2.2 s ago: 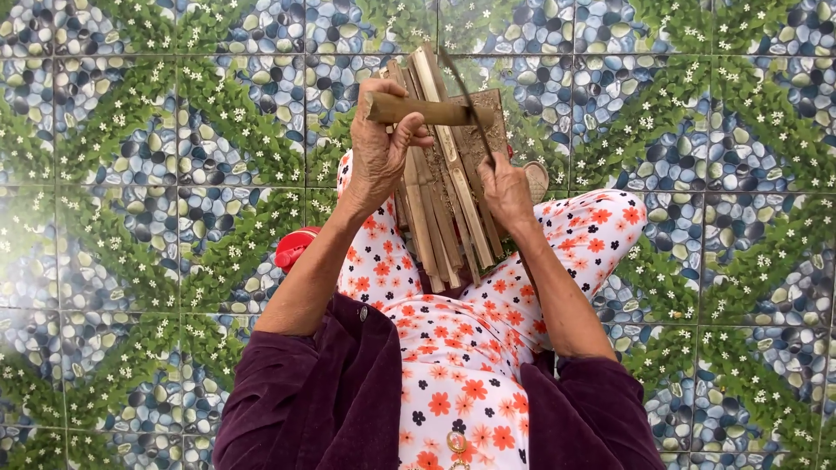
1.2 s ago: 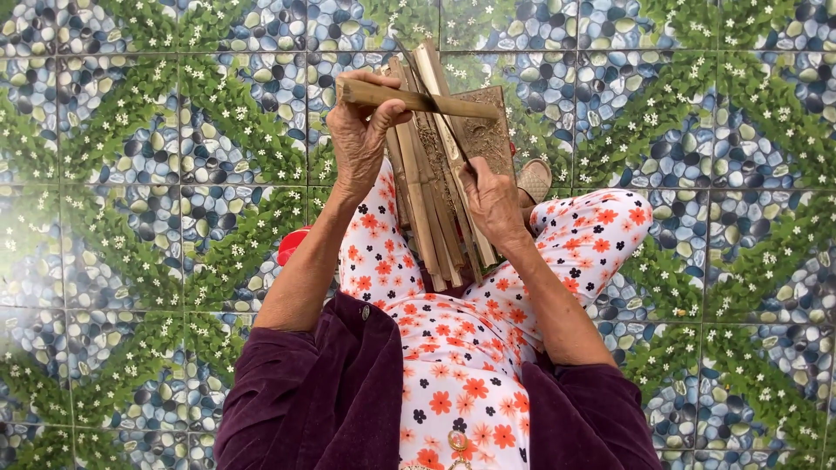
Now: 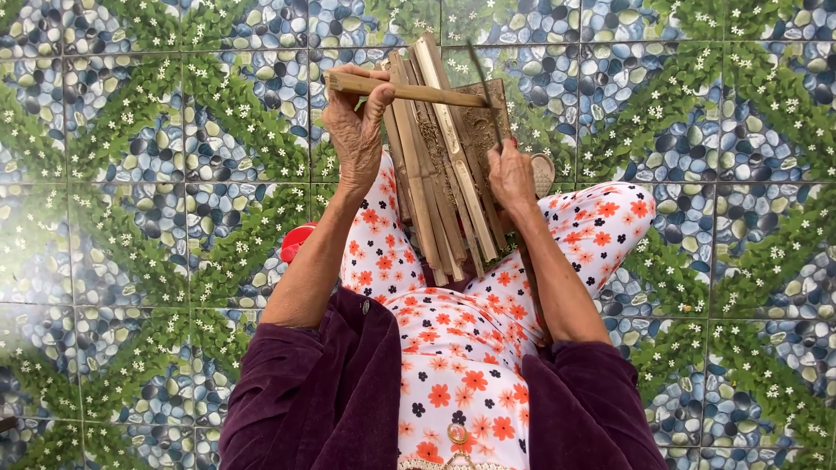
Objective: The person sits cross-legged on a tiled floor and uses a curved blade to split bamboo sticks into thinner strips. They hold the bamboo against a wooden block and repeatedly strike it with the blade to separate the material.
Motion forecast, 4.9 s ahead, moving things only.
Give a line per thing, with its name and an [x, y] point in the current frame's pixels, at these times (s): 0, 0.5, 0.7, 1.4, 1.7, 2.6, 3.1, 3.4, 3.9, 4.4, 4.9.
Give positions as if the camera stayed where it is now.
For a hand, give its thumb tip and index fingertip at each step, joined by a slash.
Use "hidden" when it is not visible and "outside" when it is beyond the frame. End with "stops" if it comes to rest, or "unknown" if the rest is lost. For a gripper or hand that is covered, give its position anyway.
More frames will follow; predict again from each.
short split bamboo piece: [409, 91] [417, 90] [418, 88] [418, 89] [415, 90] [430, 93] [432, 100] [432, 104] [424, 104] [431, 101] [436, 99]
long-handled curved blade: [498, 131] [505, 128] [489, 125] [475, 126] [503, 125] [487, 126] [505, 131] [491, 131] stops
left hand: [387, 83]/[372, 79] [387, 76]/[373, 74] [388, 74]/[370, 73] [392, 74]/[372, 79] [388, 76]/[369, 81] [406, 80]/[409, 85] [413, 94]/[413, 96] [420, 92]/[416, 92] [397, 98]/[401, 86] [411, 93]/[421, 97] [424, 90]/[428, 89]
right hand: [495, 149]/[494, 153] [502, 152]/[501, 158] [489, 149]/[488, 152] [477, 150]/[477, 156] [498, 149]/[498, 153] [484, 148]/[483, 154] [502, 149]/[496, 156] [481, 152]/[484, 155] [491, 149]/[490, 153] stops

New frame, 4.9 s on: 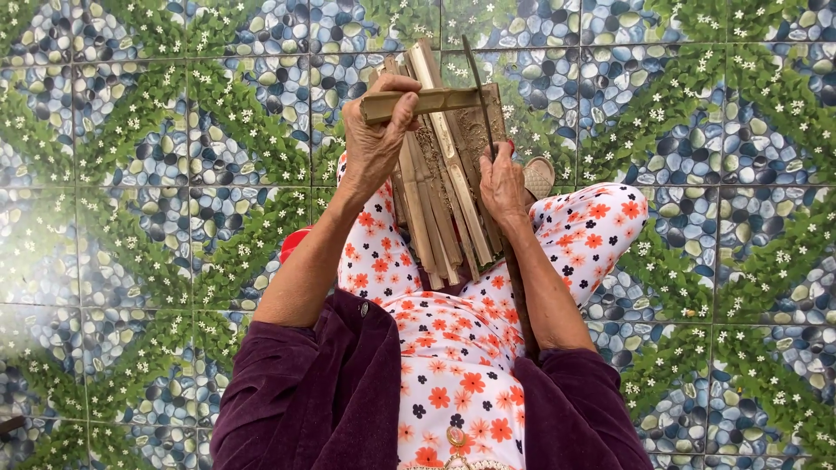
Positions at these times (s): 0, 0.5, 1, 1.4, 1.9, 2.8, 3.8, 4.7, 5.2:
short split bamboo piece: [426, 102] [420, 112] [415, 117] [411, 119] [414, 120] [413, 124] [406, 131] [409, 119] [408, 121]
long-handled curved blade: [489, 132] [500, 133] [500, 132] [499, 132] [504, 130] [505, 131] [495, 135] [506, 135] [505, 128]
left hand: [413, 93]/[418, 92] [413, 120]/[416, 106] [402, 123]/[405, 109] [399, 124]/[402, 110] [397, 128]/[399, 117] [393, 132]/[393, 124] [403, 141]/[396, 129] [397, 118]/[393, 110] [397, 119]/[397, 118]

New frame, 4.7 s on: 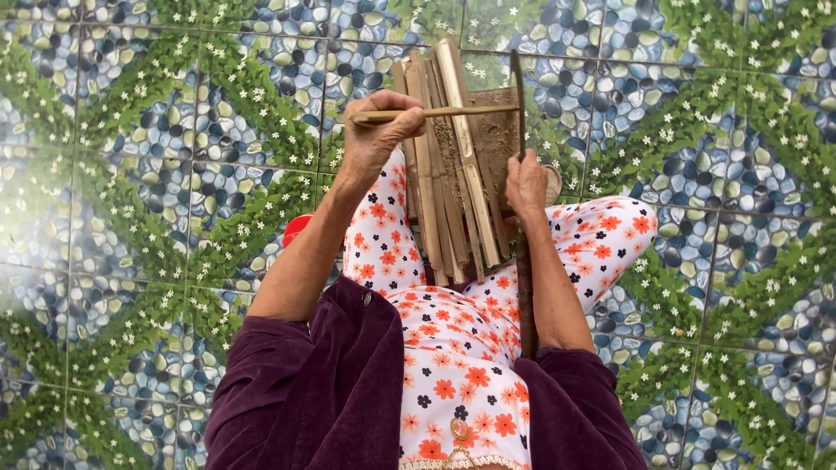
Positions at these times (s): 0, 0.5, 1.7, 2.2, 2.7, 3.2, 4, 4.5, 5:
short split bamboo piece: [435, 112] [433, 114] [433, 111] [427, 119] [430, 120] [431, 119] [428, 119] [419, 127] [428, 125]
long-handled curved blade: [521, 140] [523, 132] [528, 137] [477, 144] [482, 144] [493, 142] [509, 140] [497, 145] [508, 145]
left hand: [424, 111]/[420, 102] [423, 111]/[422, 110] [426, 108]/[421, 103] [414, 117]/[410, 113] [422, 121]/[416, 118] [419, 117]/[416, 114] [419, 117]/[415, 114] [418, 130]/[414, 119] [423, 130]/[425, 117]
right hand: [513, 156]/[514, 162] [516, 153]/[513, 161] [518, 160]/[519, 167] [473, 169]/[479, 172] [481, 169]/[483, 174] [486, 165]/[489, 168] [505, 159]/[501, 163] [492, 170]/[492, 171] [501, 168]/[500, 172]

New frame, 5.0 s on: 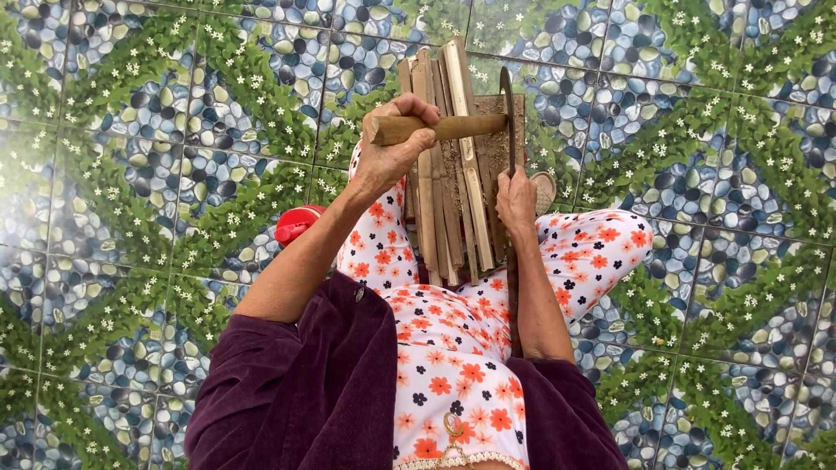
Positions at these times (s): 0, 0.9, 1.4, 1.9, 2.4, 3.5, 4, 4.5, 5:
long-handled curved blade: [511, 151] [509, 152] [508, 151] [484, 145] [498, 144] [494, 144] [514, 147] [473, 149] [504, 149]
left hand: [433, 133]/[436, 121] [436, 156]/[448, 152] [435, 152]/[442, 150] [436, 145]/[444, 143] [433, 140]/[438, 141] [450, 135]/[458, 123] [446, 139]/[453, 124] [443, 125]/[446, 122] [433, 138]/[430, 124]
right hand: [502, 174]/[501, 178] [503, 172]/[501, 177] [499, 171]/[500, 177] [490, 170]/[474, 181] [502, 161]/[487, 174] [499, 169]/[479, 176] [517, 165]/[500, 178] [482, 175]/[464, 180] [506, 173]/[493, 183]

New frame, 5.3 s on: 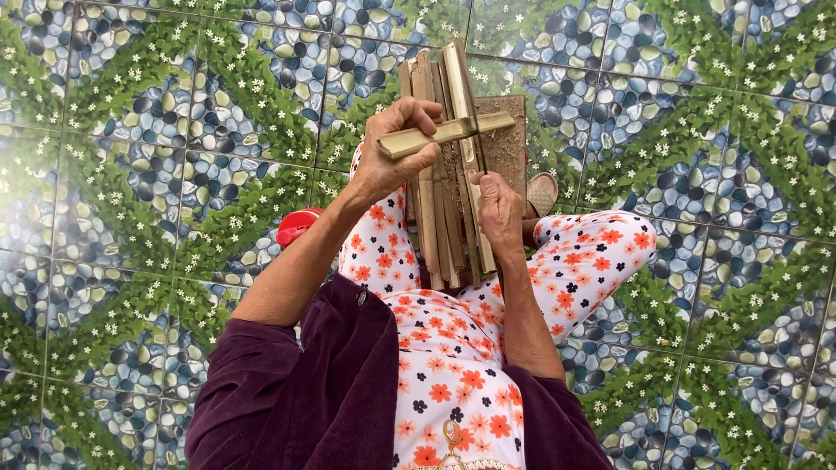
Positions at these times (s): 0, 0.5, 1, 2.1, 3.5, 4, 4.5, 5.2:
short split bamboo piece: [445, 132] [445, 136] [447, 133] [448, 133] [445, 107] [439, 96] [436, 95] [427, 90]
long-handled curved blade: [478, 153] [468, 155] [477, 154] [478, 152] [501, 154] [506, 143] [499, 141] [498, 144]
left hand: [434, 147]/[430, 131] [434, 154]/[431, 138] [435, 151]/[433, 137] [436, 152]/[434, 139] [425, 112]/[425, 99] [425, 99]/[427, 85] [427, 92]/[415, 85] [416, 78]/[400, 77]
right hand: [490, 177]/[472, 182] [479, 182]/[466, 183] [489, 179]/[473, 183] [486, 181]/[473, 185] [500, 181]/[493, 194] [506, 170]/[498, 183] [499, 169]/[496, 178] [498, 167]/[499, 174]

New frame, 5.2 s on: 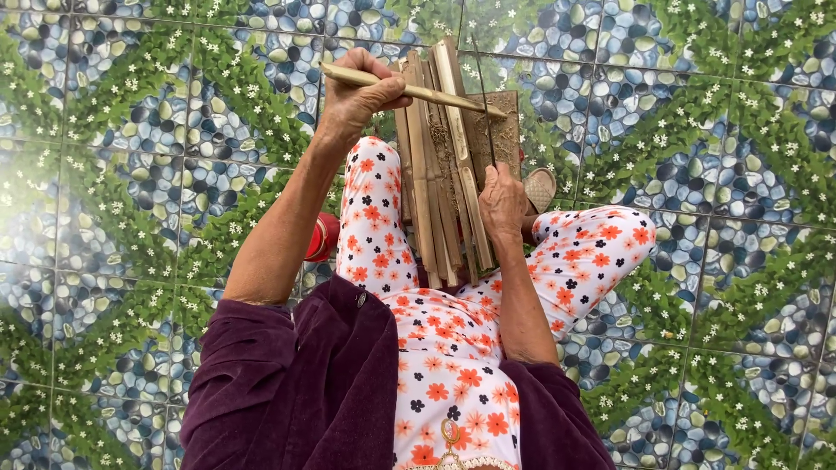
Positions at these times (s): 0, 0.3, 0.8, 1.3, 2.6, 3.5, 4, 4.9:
short split bamboo piece: [414, 91] [417, 100] [413, 92] [417, 91] [437, 108] [456, 149] [458, 156] [432, 137]
left hand: [403, 80]/[386, 80] [406, 100]/[397, 88] [405, 87]/[395, 82] [406, 85]/[398, 78] [435, 116]/[441, 103] [457, 162]/[466, 156] [475, 159]/[475, 148] [438, 132]/[442, 133]
right hand: [492, 166]/[493, 173] [499, 163]/[497, 175] [500, 163]/[497, 176] [495, 164]/[492, 178] [482, 175]/[480, 171] [470, 178]/[502, 132] [486, 166]/[485, 166] [488, 177]/[489, 176]

